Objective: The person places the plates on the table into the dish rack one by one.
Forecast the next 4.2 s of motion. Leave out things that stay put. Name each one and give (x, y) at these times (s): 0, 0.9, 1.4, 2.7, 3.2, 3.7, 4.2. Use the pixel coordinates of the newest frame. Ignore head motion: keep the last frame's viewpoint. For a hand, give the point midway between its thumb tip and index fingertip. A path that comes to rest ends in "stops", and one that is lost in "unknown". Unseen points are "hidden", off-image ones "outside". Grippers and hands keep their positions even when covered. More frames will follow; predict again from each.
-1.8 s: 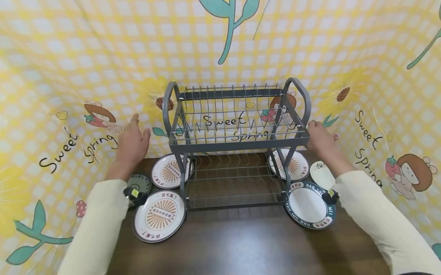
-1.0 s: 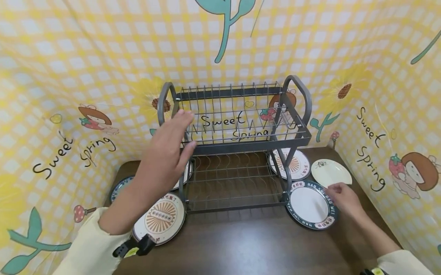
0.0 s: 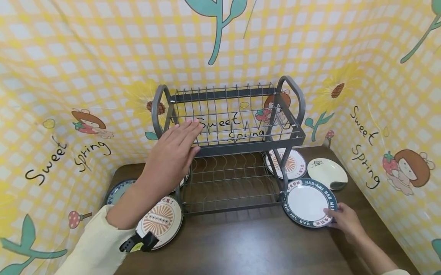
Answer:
white plate with teal lettered rim: (310, 202) (331, 179) (348, 155) (379, 94) (358, 72) (315, 66) (295, 70)
right hand: (318, 209) (339, 191) (354, 167) (381, 122) (358, 112) (322, 99) (303, 87)

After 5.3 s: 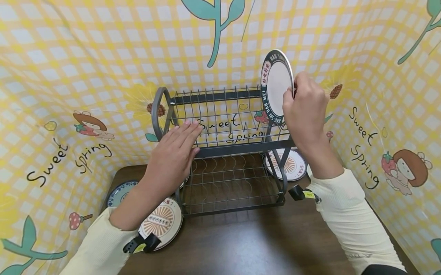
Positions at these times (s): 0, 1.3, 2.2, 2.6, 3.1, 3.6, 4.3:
right hand: (285, 89) (291, 91) (290, 91) (292, 95) (292, 127) (287, 139) (288, 138)

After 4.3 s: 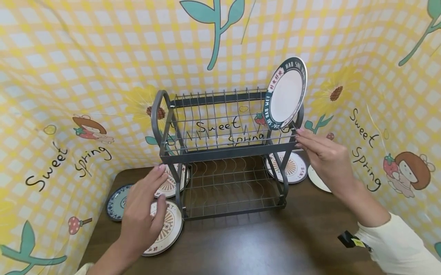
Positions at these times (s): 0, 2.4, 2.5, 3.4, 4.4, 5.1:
white plate with orange sunburst: (158, 226) hidden (143, 226) (161, 213) (199, 207) (210, 189)
right hand: (289, 141) (288, 141) (288, 141) (294, 149) (292, 142) (291, 141)

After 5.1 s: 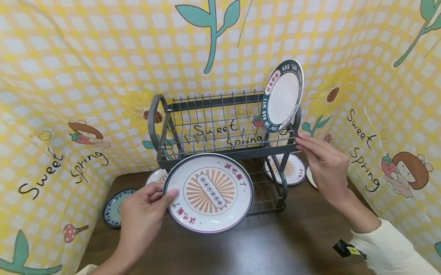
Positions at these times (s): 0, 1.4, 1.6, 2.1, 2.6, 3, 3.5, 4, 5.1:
white plate with orange sunburst: (209, 192) (245, 172) (251, 166) (265, 142) (272, 114) (279, 90) (278, 80) (271, 84) (265, 95)
left hand: (171, 190) (204, 168) (196, 157) (185, 143) (189, 147) stops
right hand: (289, 143) (269, 170) (275, 171) (294, 154) (298, 132) (302, 114) (295, 100) (284, 98) (272, 103)

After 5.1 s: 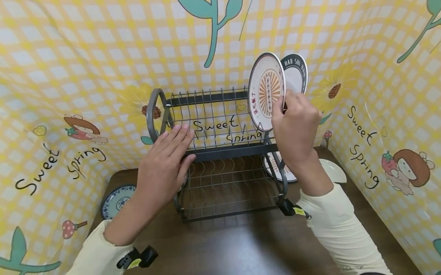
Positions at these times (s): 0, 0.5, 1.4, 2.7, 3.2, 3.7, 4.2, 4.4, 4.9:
white plate with orange sunburst: (279, 167) (279, 167) (279, 167) (279, 167) (279, 167) (279, 167) (289, 164) stops
right hand: (274, 100) (274, 102) (271, 106) (309, 130) (299, 161) (293, 173) (291, 175) (290, 174) (288, 173)

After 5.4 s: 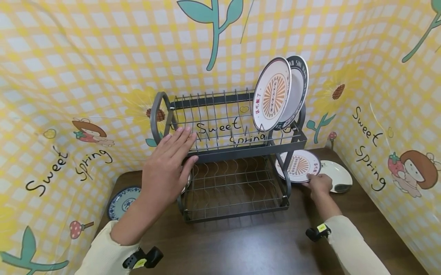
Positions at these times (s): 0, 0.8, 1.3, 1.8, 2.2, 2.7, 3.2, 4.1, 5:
white plate with orange sunburst: (298, 166) (316, 164) (328, 165) (334, 167) (329, 170) (321, 172) (313, 174) (287, 176) (272, 122)
right hand: (300, 174) (323, 175) (336, 176) (342, 173) (339, 174) (331, 173) (324, 172) (311, 174) (308, 149)

